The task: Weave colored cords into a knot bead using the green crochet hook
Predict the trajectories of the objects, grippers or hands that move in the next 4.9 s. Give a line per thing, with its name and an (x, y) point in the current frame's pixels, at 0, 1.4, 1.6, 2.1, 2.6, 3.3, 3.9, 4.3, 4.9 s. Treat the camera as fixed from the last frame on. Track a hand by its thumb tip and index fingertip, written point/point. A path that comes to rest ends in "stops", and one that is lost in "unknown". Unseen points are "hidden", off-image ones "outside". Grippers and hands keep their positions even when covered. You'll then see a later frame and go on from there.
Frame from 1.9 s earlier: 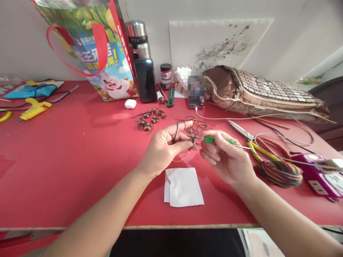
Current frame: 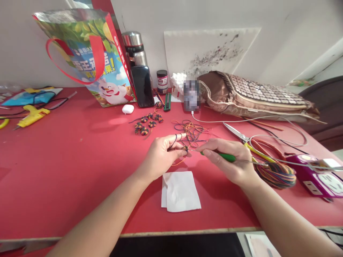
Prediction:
green crochet hook: (221, 155) (220, 152) (224, 150) (225, 151) (217, 149) (212, 160) (215, 154) (217, 151) (219, 151)
multicolored cord with partly woven knot bead: (186, 149) (186, 151) (189, 154) (191, 158) (192, 147) (191, 144) (187, 143) (184, 142) (183, 142)
left hand: (191, 152)/(188, 134) (190, 152)/(191, 135) (192, 156)/(194, 152) (195, 160)/(201, 151) (197, 149)/(194, 129) (197, 145)/(188, 126) (191, 146)/(190, 127) (191, 147)/(189, 126) (188, 146)/(188, 126)
right hand: (203, 150)/(197, 154) (203, 148)/(200, 151) (206, 147)/(205, 152) (211, 147)/(208, 153) (208, 141)/(203, 142) (198, 150)/(193, 145) (201, 148)/(194, 144) (204, 146)/(198, 142) (207, 145)/(200, 142)

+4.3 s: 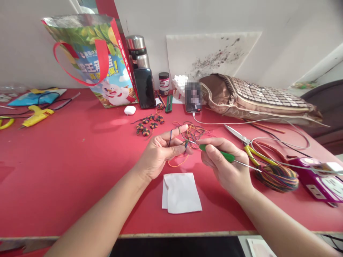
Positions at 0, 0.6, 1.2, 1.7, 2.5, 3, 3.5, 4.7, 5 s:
green crochet hook: (218, 153) (220, 153) (224, 155) (228, 153) (211, 156) (210, 159) (210, 159) (206, 164) (211, 159)
multicolored cord with partly woven knot bead: (186, 143) (185, 143) (181, 146) (183, 156) (192, 153) (189, 153) (186, 150) (186, 152) (190, 152)
left hand: (192, 148)/(190, 128) (189, 147)/(189, 127) (184, 149)/(188, 131) (183, 161)/(196, 144) (196, 158)/(197, 140) (194, 154)/(197, 139) (191, 144)/(198, 138) (190, 149)/(190, 143) (193, 150)/(192, 139)
right hand: (206, 147)/(200, 143) (208, 146)/(201, 143) (210, 149)/(204, 147) (219, 148)/(212, 152) (200, 151)/(189, 147) (197, 155)/(188, 151) (197, 155)/(188, 151) (193, 159)/(184, 152) (198, 154)/(191, 150)

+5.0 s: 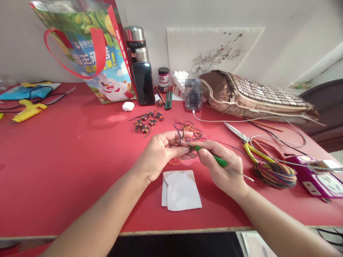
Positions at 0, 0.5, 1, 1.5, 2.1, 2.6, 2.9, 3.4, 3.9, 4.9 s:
green crochet hook: (212, 156) (213, 148) (221, 149) (222, 151) (206, 163) (204, 163) (205, 162) (211, 158) (213, 155) (225, 147)
multicolored cord with partly woven knot bead: (191, 149) (191, 146) (190, 149) (188, 145) (188, 142) (187, 143) (188, 143) (189, 143) (187, 141) (189, 147)
left hand: (194, 148)/(192, 136) (194, 146)/(192, 134) (191, 147)/(194, 137) (189, 145)/(188, 132) (189, 139)/(181, 123) (188, 140)/(182, 121) (190, 142)/(182, 117) (189, 139)/(184, 116) (185, 137)/(180, 112) (190, 145)/(193, 122)
right hand: (198, 151)/(192, 147) (208, 141)/(201, 142) (209, 144)/(206, 149) (207, 146)/(202, 150) (194, 155)/(190, 148) (193, 153)/(187, 147) (194, 153)/(188, 147) (198, 149)/(192, 147) (200, 150)/(194, 144) (214, 143)/(207, 147)

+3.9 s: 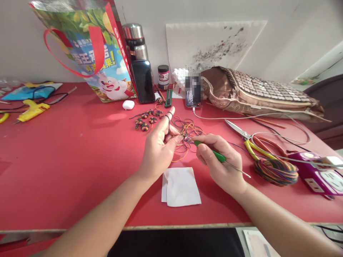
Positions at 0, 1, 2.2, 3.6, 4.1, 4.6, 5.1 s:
green crochet hook: (211, 151) (224, 143) (213, 144) (217, 148) (218, 148) (223, 148) (223, 145)
multicolored cord with partly woven knot bead: (185, 138) (188, 144) (190, 137) (185, 136) (184, 136) (182, 144) (184, 148)
left hand: (184, 134)/(179, 110) (189, 142)/(192, 120) (194, 137)/(182, 115) (190, 139)/(185, 115) (189, 139)/(185, 118) (185, 143)/(190, 128) (188, 149)/(196, 134)
right hand: (198, 147)/(192, 141) (212, 139)/(205, 143) (205, 137)/(198, 138) (207, 142)/(200, 139) (206, 143)/(200, 139) (213, 144)/(203, 143) (218, 139)/(208, 145)

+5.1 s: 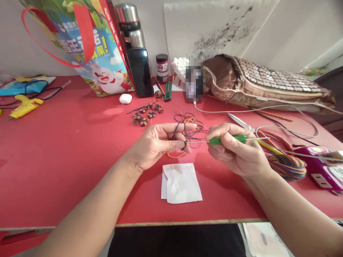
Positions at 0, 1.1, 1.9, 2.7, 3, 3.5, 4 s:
green crochet hook: (228, 140) (228, 138) (219, 152) (220, 151) (227, 144) (229, 141) (231, 140)
multicolored cord with partly woven knot bead: (184, 144) (192, 147) (189, 138) (190, 138) (189, 140) (191, 146) (193, 145)
left hand: (189, 145)/(197, 128) (197, 150)/(196, 151) (197, 142)/(190, 123) (196, 142)/(192, 119) (193, 143)/(195, 128) (196, 150)/(197, 147) (197, 149)/(205, 129)
right hand: (222, 133)/(210, 140) (215, 131)/(211, 139) (201, 147)/(193, 145) (204, 141)/(198, 145) (209, 137)/(205, 142) (213, 136)/(212, 143) (216, 134)/(214, 141)

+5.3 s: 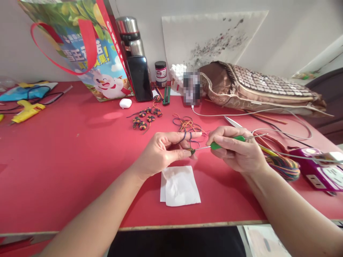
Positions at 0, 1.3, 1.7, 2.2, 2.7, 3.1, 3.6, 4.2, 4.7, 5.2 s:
green crochet hook: (228, 143) (216, 144) (214, 144) (215, 143) (214, 144) (212, 154) (214, 156) (216, 156) (214, 152) (211, 155)
multicolored cord with partly woven knot bead: (192, 151) (193, 143) (192, 143) (190, 136) (190, 137) (188, 141) (189, 142) (191, 142) stops
left hand: (198, 154)/(197, 153) (199, 145)/(196, 123) (199, 145)/(196, 128) (196, 136)/(186, 115) (196, 138)/(190, 116) (199, 142)/(192, 119) (203, 145)/(199, 123) (201, 143)/(200, 124) (197, 138)/(187, 116) (197, 137)/(188, 116)
right hand: (212, 138)/(212, 145) (204, 137)/(198, 143) (202, 137)/(197, 143) (206, 133)/(198, 136) (204, 136)/(196, 138) (195, 152)/(187, 143) (200, 150)/(184, 141) (202, 149)/(186, 144) (200, 145)/(193, 136) (196, 149)/(191, 142)

